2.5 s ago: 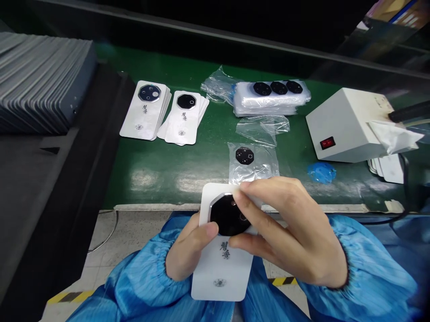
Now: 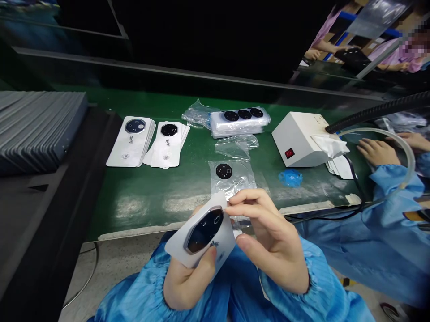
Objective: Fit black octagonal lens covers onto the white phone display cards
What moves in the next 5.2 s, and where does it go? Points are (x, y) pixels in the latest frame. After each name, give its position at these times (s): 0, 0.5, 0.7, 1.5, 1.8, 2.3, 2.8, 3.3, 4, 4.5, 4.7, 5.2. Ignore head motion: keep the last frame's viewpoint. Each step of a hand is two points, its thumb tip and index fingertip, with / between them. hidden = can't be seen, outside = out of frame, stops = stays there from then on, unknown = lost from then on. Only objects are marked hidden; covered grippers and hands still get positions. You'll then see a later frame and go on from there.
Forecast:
white phone display card: (208, 249) (211, 242) (214, 240) (216, 237) (215, 233) (216, 242) (223, 241) (222, 245) (220, 249) (220, 252) (220, 252) (221, 256)
black octagonal lens cover: (208, 230) (211, 234) (217, 233) (217, 214) (215, 208) (218, 217) (228, 222) (229, 220) (227, 220) (228, 224) (229, 223) (228, 218)
right hand: (236, 237)/(226, 213) (234, 231)/(228, 216) (228, 219)/(233, 216) (229, 208)/(231, 207) (228, 204)/(230, 205) (228, 215)/(229, 215) (239, 222)/(244, 225) (241, 218)/(244, 224) (232, 236)/(238, 218) (226, 234)/(232, 213) (219, 239)/(228, 214) (215, 224)/(229, 216)

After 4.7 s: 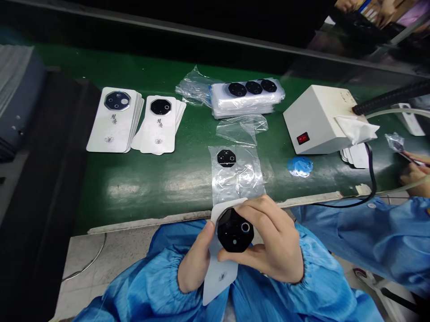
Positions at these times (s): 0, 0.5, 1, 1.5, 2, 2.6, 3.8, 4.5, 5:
white phone display card: (222, 252) (222, 256) (221, 252) (205, 241) (208, 242) (218, 241) (221, 242) stops
black octagonal lens cover: (235, 230) (234, 224) (260, 173) (249, 176) stops
left hand: (213, 219)/(236, 220) (216, 219)/(237, 221) (209, 205)/(243, 216) (189, 195)/(223, 199) (186, 199)/(224, 198) (195, 216)/(215, 210) (203, 222)/(226, 215) (200, 215)/(217, 206) (200, 224)/(220, 211)
right hand: (221, 241)/(233, 215) (217, 226)/(234, 217) (250, 179)/(255, 166) (238, 179)/(247, 165) (238, 179)/(247, 165) (233, 208)/(237, 209) (238, 209)/(236, 213) (239, 214)/(239, 210) (238, 208)/(237, 213)

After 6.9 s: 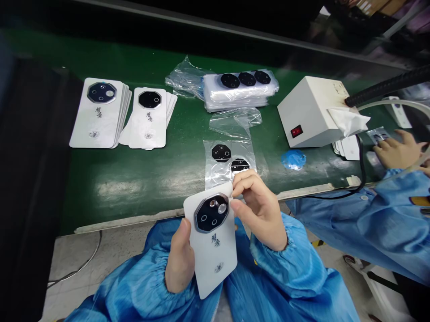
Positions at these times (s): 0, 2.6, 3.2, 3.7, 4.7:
white phone display card: (214, 241) (206, 249) (208, 248) (197, 240) (194, 212)
left hand: (190, 212)/(209, 201) (179, 210)/(205, 200) (181, 210)/(209, 198) (165, 200)/(202, 194) (169, 178)/(202, 173)
right hand: (230, 200)/(234, 200) (234, 224)/(225, 225) (233, 222)/(225, 219) (240, 222)/(231, 214) (221, 164)/(224, 146)

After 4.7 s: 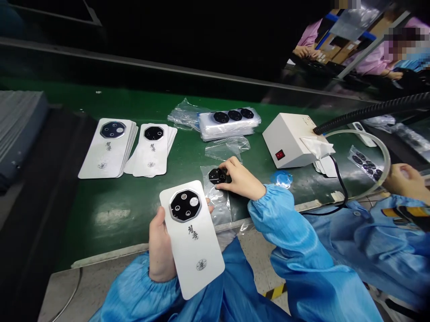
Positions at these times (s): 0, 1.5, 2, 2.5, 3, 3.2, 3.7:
white phone display card: (193, 236) (195, 236) (191, 275) (194, 274) (200, 270) stops
black octagonal lens cover: (217, 176) (217, 173) (219, 183) (215, 215) (200, 241) stops
left hand: (170, 204)/(200, 197) (173, 205)/(203, 198) (167, 231)/(218, 220) (171, 229)/(221, 223) (180, 232)/(211, 223) (182, 232)/(208, 221) (186, 233)/(210, 223)
right hand: (216, 186)/(219, 170) (219, 180)/(219, 169) (227, 190)/(223, 170) (235, 227)/(234, 188) (215, 252)/(215, 218) (207, 258)/(209, 224) (210, 251)/(209, 222)

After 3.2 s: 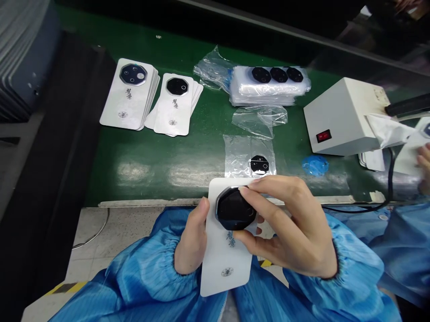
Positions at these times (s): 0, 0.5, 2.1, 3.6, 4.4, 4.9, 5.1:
white phone display card: (229, 238) (229, 238) (231, 245) (235, 249) (238, 250) (239, 251) (240, 254)
black octagonal lens cover: (237, 208) (237, 207) (239, 215) (245, 220) (245, 218) (246, 215) (246, 215)
left hand: (208, 197)/(238, 190) (212, 199)/(239, 193) (228, 220)/(244, 206) (222, 228)/(244, 207) (225, 226)/(246, 206) (226, 220)/(244, 207) (234, 227)/(247, 213)
right hand: (234, 229)/(243, 194) (237, 222)/(242, 192) (243, 232)/(243, 200) (245, 240)/(251, 198) (248, 238)/(253, 204) (248, 242)/(254, 199) (249, 240)/(253, 200)

